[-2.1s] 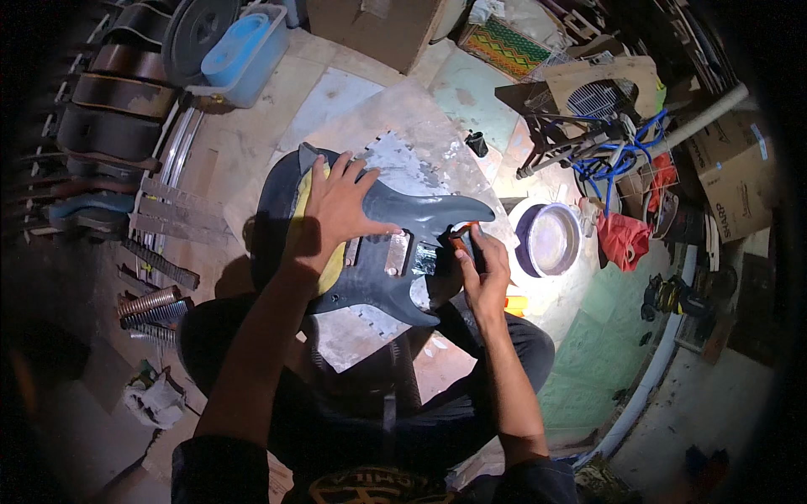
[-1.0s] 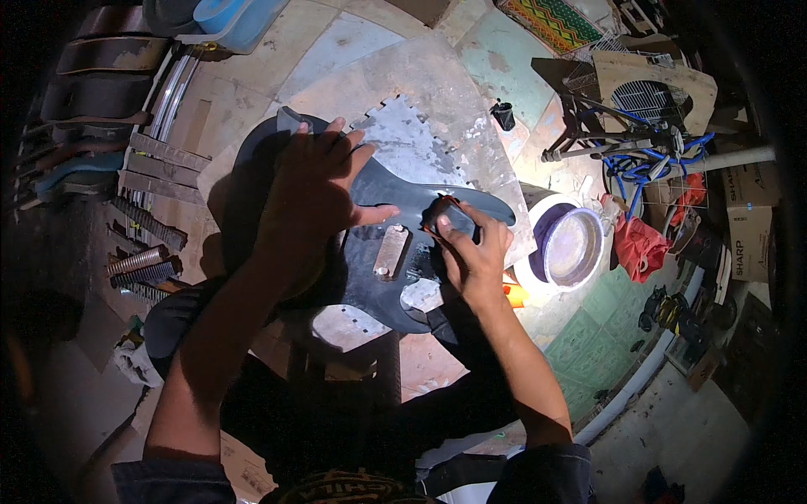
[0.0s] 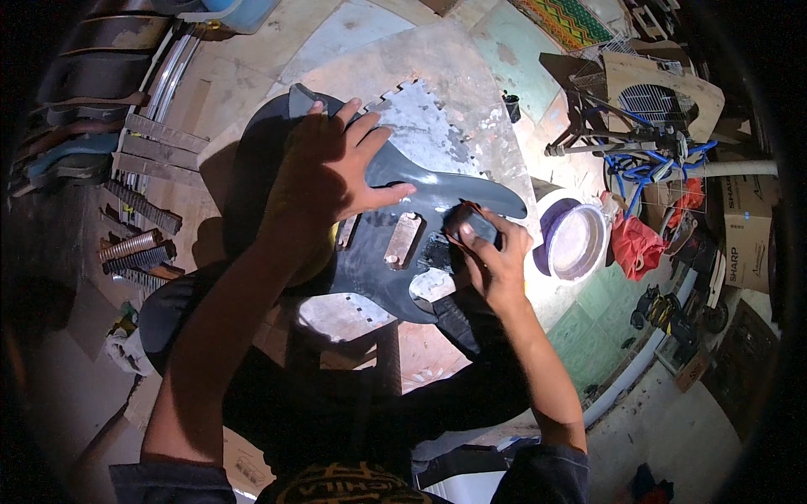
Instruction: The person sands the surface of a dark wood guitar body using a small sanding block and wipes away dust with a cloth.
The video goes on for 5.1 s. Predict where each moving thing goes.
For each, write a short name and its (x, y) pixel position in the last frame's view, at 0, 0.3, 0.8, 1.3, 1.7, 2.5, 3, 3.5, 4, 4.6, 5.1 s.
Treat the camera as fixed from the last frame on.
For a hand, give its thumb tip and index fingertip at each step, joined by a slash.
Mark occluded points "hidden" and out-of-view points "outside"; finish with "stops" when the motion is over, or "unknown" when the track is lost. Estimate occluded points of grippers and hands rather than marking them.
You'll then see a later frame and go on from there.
dark guitar body: (363, 217) (364, 216) (363, 219) (374, 230) stops
orange and black sanding block: (470, 224) (470, 226) (461, 212) (513, 248) (564, 279) (563, 268) (563, 269) (563, 265) (561, 261) (562, 264) (584, 264)
yellow and grey cloth: (306, 189) (308, 190) (306, 190) (322, 196) (377, 213) (418, 287) (393, 223) (382, 232) (386, 213) (439, 211) (289, 181)
left hand: (405, 185)/(384, 132) (407, 181)/(382, 128) (405, 183)/(378, 124) (370, 145)/(332, 90) (430, 220)/(442, 185) (467, 285)/(471, 264) (459, 241)/(479, 216) (438, 242)/(453, 209) (453, 229)/(463, 195) (490, 245)/(516, 218) (306, 166)/(284, 122)
right hand: (464, 248)/(458, 228) (463, 249)/(458, 229) (458, 236)/(450, 216) (502, 265)/(508, 240) (561, 279)/(579, 262) (566, 263)/(578, 247) (570, 265)/(582, 247) (568, 263)/(577, 246) (562, 259)/(575, 245) (563, 263)/(574, 248) (586, 264)/(594, 251)

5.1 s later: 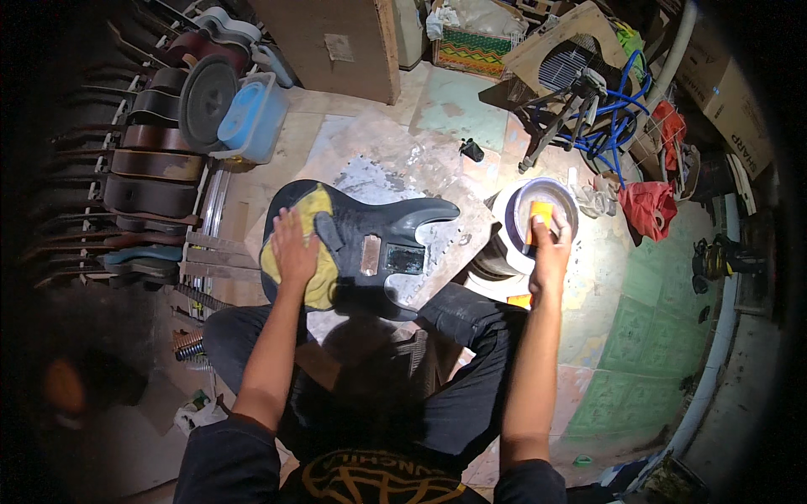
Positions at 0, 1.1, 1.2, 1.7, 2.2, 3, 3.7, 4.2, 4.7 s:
orange and black sanding block: (541, 222) (470, 213) (462, 204) (465, 206) (524, 234) (534, 227) (535, 258) (464, 316) (409, 347)
yellow and grey cloth: (305, 247) (307, 235) (308, 233) (311, 236) (317, 232) (410, 265) (320, 337) (324, 339) (341, 339)
left hand: (314, 235)/(292, 209) (352, 217)/(326, 188) (354, 215)/(327, 186) (353, 216)/(328, 187) (359, 220)/(354, 189) (451, 291)/(451, 285) (366, 321)/(357, 306) (392, 340)/(381, 308) (396, 341)/(396, 327)
right hand: (536, 217)/(549, 208) (468, 224)/(466, 203) (463, 217)/(461, 196) (462, 220)/(462, 199) (515, 234)/(527, 221) (529, 221)/(543, 208) (553, 252)/(544, 239) (484, 303)/(461, 293) (415, 332)/(403, 326)

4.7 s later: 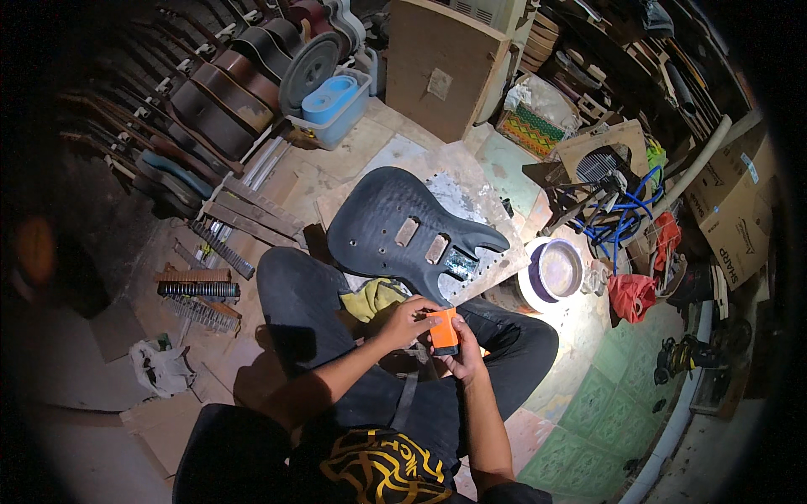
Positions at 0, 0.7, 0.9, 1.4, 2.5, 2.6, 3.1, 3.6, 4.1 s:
dark guitar body: (411, 233) (413, 238) (414, 239) (419, 234) (434, 237) stops
orange and black sanding block: (444, 331) (570, 294) (573, 286) (558, 275) (472, 260) (463, 269) (466, 255) (492, 219) (494, 222)
left hand: (438, 321)/(439, 311) (375, 245)/(339, 208) (395, 258)/(357, 214) (436, 271)/(415, 226) (410, 283)/(439, 247) (407, 285)/(438, 252) (420, 223)/(399, 202) stops
right hand: (455, 318)/(443, 313) (576, 292)/(575, 284) (569, 287)/(583, 279) (565, 268)/(558, 270) (472, 275)/(480, 254) (463, 283)/(467, 263) (468, 255)/(475, 252) (492, 227)/(498, 210) (492, 232)/(494, 212)

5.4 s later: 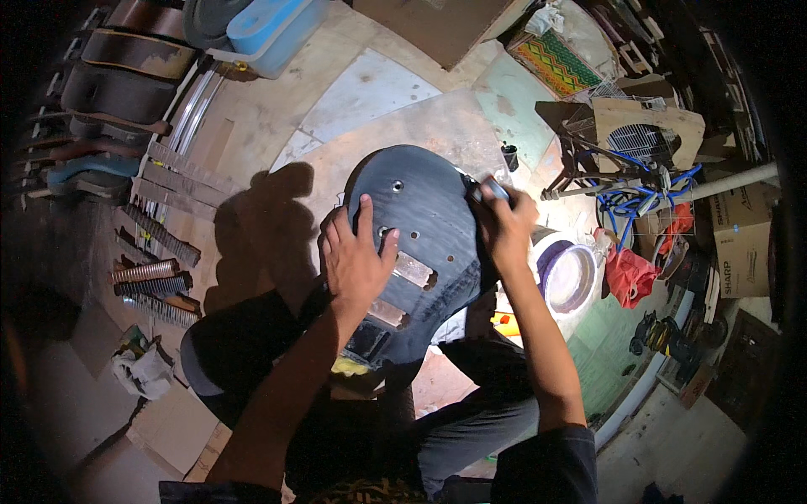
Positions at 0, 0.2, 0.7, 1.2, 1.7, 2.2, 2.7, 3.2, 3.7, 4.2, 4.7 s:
orange and black sanding block: (492, 193) (485, 178) (489, 194) (478, 258) (497, 233) (448, 283) (444, 276) (490, 213) (443, 246) (450, 165) (397, 231)
left hand: (390, 236)/(363, 197) (396, 235)/(368, 196) (391, 235)/(364, 195) (392, 232)/(364, 195) (395, 229)/(367, 191) (394, 224)/(364, 188) (396, 230)/(366, 194) (399, 228)/(371, 191) (398, 227)/(368, 191) (367, 216)/(356, 194) (356, 228)/(343, 195)
right hand: (481, 208)/(483, 192) (478, 194)/(481, 176) (480, 209)/(485, 190) (468, 271)/(478, 256) (482, 243)/(501, 236) (451, 280)/(468, 275) (438, 287)/(453, 277) (470, 230)/(493, 225) (429, 255)/(450, 242) (438, 167)/(460, 155) (385, 253)/(399, 228)

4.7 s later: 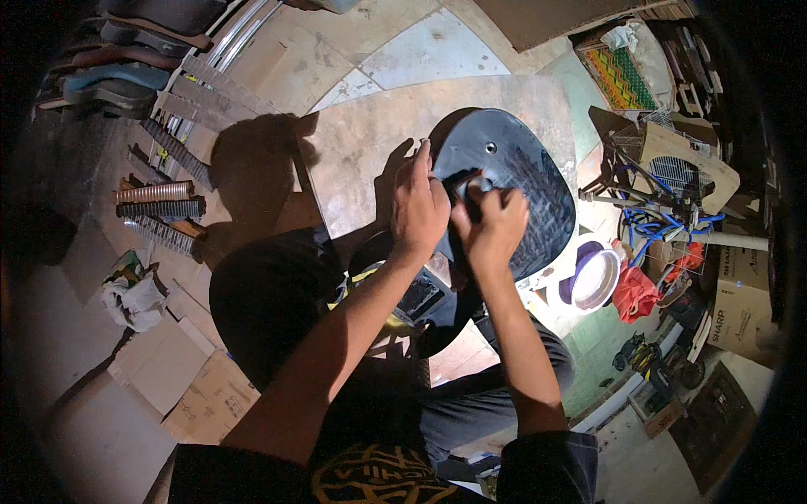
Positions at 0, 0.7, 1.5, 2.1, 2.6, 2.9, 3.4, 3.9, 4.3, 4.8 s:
orange and black sanding block: (472, 190) (446, 207) (479, 145) (494, 195) (506, 213) (508, 216) (554, 205) (560, 200) (556, 184) (522, 135)
left hand: (429, 177)/(424, 140) (413, 216)/(409, 193) (414, 216)/(412, 193) (416, 218)/(411, 191) (411, 212)/(409, 192) (409, 214)/(408, 193) (408, 213)/(405, 191) (406, 213)/(405, 194) (409, 214)/(407, 195) (415, 218)/(412, 197)
right hand: (453, 209)/(476, 188) (434, 230)/(442, 208) (465, 151)/(482, 135) (488, 213)/(510, 208) (518, 208)/(538, 206) (494, 228)/(518, 220) (528, 211)/(557, 207) (545, 200)/(566, 200) (547, 181)/(568, 183) (505, 139)/(529, 131)

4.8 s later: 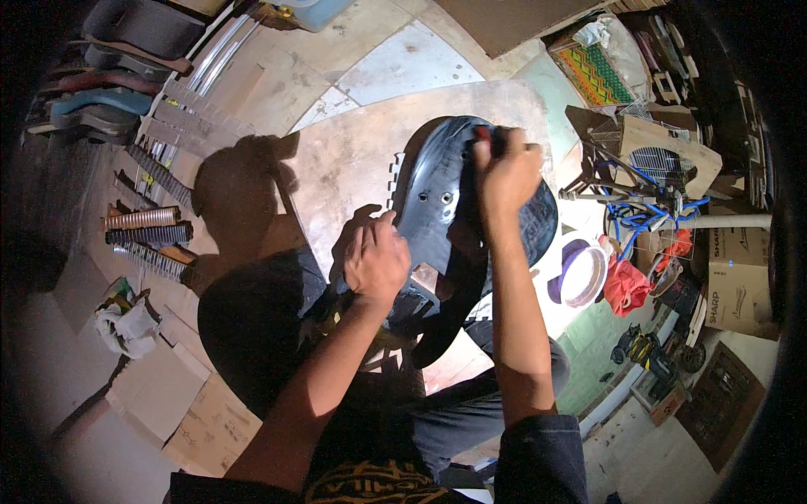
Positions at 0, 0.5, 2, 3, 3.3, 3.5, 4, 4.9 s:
orange and black sanding block: (493, 141) (486, 156) (540, 312) (549, 339) (550, 336) (546, 328) (544, 324) (547, 331)
yellow and grey cloth: (377, 334) (377, 334) (409, 225) (545, 205) (524, 251) (501, 275) (438, 336) (493, 278)
left hand: (393, 233)/(388, 212) (393, 230)/(390, 210) (377, 224)/(367, 185) (512, 207)/(530, 197) (494, 242)/(503, 245) (476, 262)/(478, 266) (428, 317)/(427, 316) (485, 291)/(503, 268)
right hand: (476, 147)/(500, 136) (475, 158)/(496, 149) (559, 310)/(554, 297) (570, 337)/(563, 322) (571, 334)/(565, 321) (564, 325)/(562, 311) (567, 322)/(559, 307) (569, 329)/(560, 315)

